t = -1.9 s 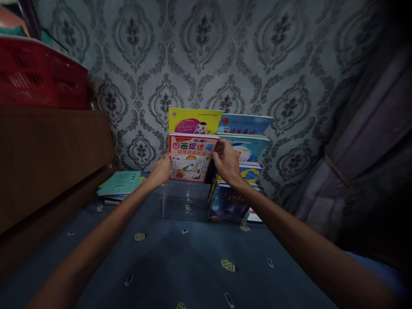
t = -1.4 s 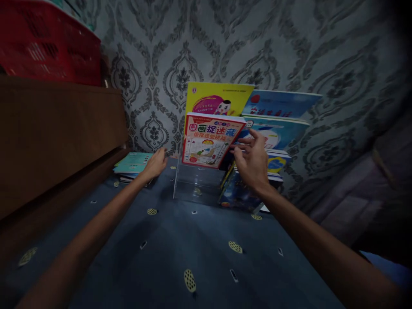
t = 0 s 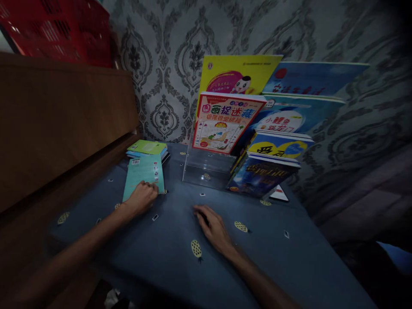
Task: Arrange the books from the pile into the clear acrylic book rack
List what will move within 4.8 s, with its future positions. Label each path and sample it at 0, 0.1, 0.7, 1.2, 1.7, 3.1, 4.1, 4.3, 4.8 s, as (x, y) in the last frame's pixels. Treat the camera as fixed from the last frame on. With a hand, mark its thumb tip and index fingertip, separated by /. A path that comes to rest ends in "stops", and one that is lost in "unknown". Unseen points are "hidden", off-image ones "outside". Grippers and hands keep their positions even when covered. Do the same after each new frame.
teal and white Journey to the West book: (144, 178) (147, 182) (165, 213) (186, 216) (189, 219) (203, 231) (199, 228) stops
right hand: (198, 213)/(191, 209) (199, 213)/(192, 208) (195, 220)/(189, 218) (207, 212)/(202, 212) (198, 220)/(195, 218) (194, 217)/(190, 203) (171, 231)/(171, 209) (163, 267)/(161, 234) (188, 274)/(187, 234)

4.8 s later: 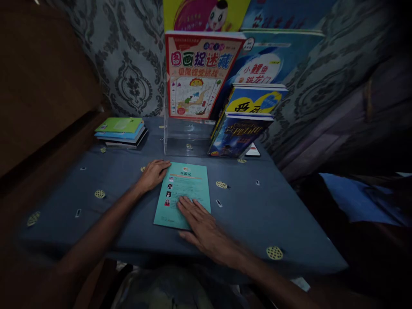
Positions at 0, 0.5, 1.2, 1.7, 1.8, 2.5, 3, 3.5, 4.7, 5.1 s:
teal and white Journey to the West book: (184, 194) (184, 194) (184, 197) (195, 208) (196, 213) (196, 210) (187, 198) (186, 196) (183, 190) (183, 190)
left hand: (166, 169)/(172, 165) (167, 170)/(172, 164) (167, 170)/(173, 163) (169, 179)/(167, 176) (169, 183)/(166, 182) unknown
right hand: (178, 234)/(174, 203) (191, 188)/(191, 170) (149, 258)/(145, 226) (184, 255)/(167, 236) (197, 257)/(177, 239) (230, 199)/(217, 184) (207, 210)/(206, 195) (184, 190)/(180, 178) (201, 160)/(196, 153) (202, 160)/(196, 154)

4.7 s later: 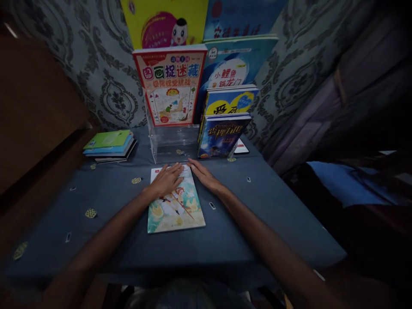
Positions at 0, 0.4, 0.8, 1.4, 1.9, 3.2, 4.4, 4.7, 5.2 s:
teal and white Journey to the West book: (174, 197) (174, 198) (175, 196) (169, 197) (146, 196) (145, 197) (160, 189) stops
left hand: (182, 179)/(184, 168) (188, 180)/(191, 170) (194, 210)/(200, 198) (194, 232)/(195, 223) (173, 198)/(171, 193) (172, 200)/(170, 189) (174, 195)/(175, 179) (176, 224)/(180, 201) (171, 211)/(175, 205)
right hand: (190, 165)/(185, 159) (190, 165)/(184, 160) (188, 167)/(183, 163) (189, 168)/(184, 167) (184, 172)/(178, 178) (179, 181)/(173, 184) (176, 171)/(172, 167) (176, 172)/(171, 167) (177, 189)/(172, 179)

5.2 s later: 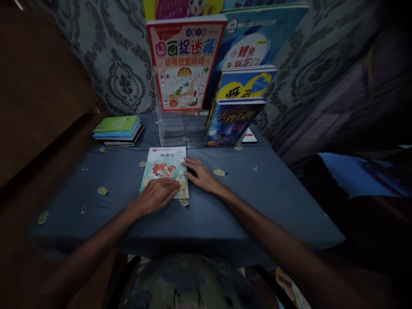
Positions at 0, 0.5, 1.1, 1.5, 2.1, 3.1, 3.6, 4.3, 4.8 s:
teal and white Journey to the West book: (165, 173) (165, 173) (165, 173) (165, 173) (165, 173) (164, 174) (172, 168) (181, 172) (179, 179)
left hand: (178, 190)/(182, 187) (178, 199)/(182, 190) (163, 164)/(163, 153) stops
right hand: (184, 173)/(179, 163) (182, 193)/(179, 167) (183, 197)/(179, 167) (172, 163)/(176, 150) (171, 178)/(175, 164) (170, 182)/(175, 166) (180, 162)/(185, 153) (194, 152)/(187, 154) (190, 160)/(189, 157)

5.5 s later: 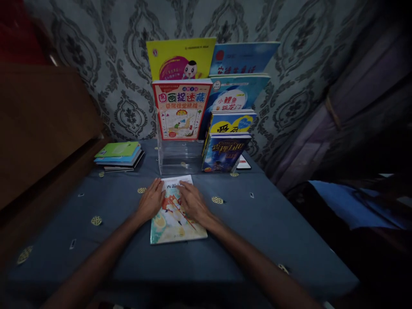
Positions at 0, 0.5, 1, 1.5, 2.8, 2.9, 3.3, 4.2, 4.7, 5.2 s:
teal and white Journey to the West book: (177, 209) (176, 208) (176, 208) (176, 208) (176, 208) (173, 208) (174, 209) (184, 192) (185, 193) (185, 122)
left hand: (163, 192)/(165, 183) (161, 192)/(164, 183) (163, 193)/(164, 183) (187, 216)/(194, 203) (163, 207)/(158, 189) (160, 202)/(153, 186) (159, 196)/(158, 194) (161, 195)/(171, 186) (161, 197)/(170, 187) (157, 129)/(165, 117)
right hand: (181, 195)/(175, 187) (175, 189)/(174, 179) (187, 186)/(183, 179) (187, 185)/(182, 178) (182, 212)/(182, 197) (182, 212)/(182, 196) (183, 212)/(184, 195) (207, 188)/(207, 172) (209, 189)/(203, 181) (210, 123)/(209, 117)

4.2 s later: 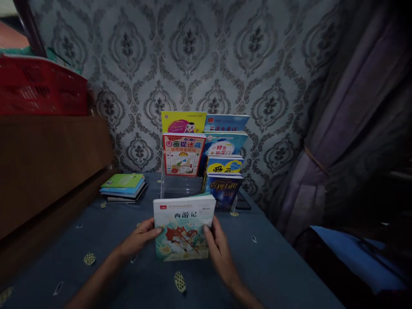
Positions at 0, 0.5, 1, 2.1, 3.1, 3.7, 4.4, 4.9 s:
teal and white Journey to the West book: (183, 228) (184, 229) (187, 165) (185, 146) (183, 148) (183, 145) (183, 147) (181, 153)
left hand: (163, 228)/(172, 221) (162, 231)/(170, 222) (164, 168)/(171, 159) (166, 151)/(170, 140) (165, 151)/(169, 142) (165, 149)/(168, 139) (165, 151)/(169, 139) (165, 155)/(170, 143)
right hand: (205, 225)/(205, 209) (206, 227)/(202, 218) (205, 167)/(205, 162) unknown

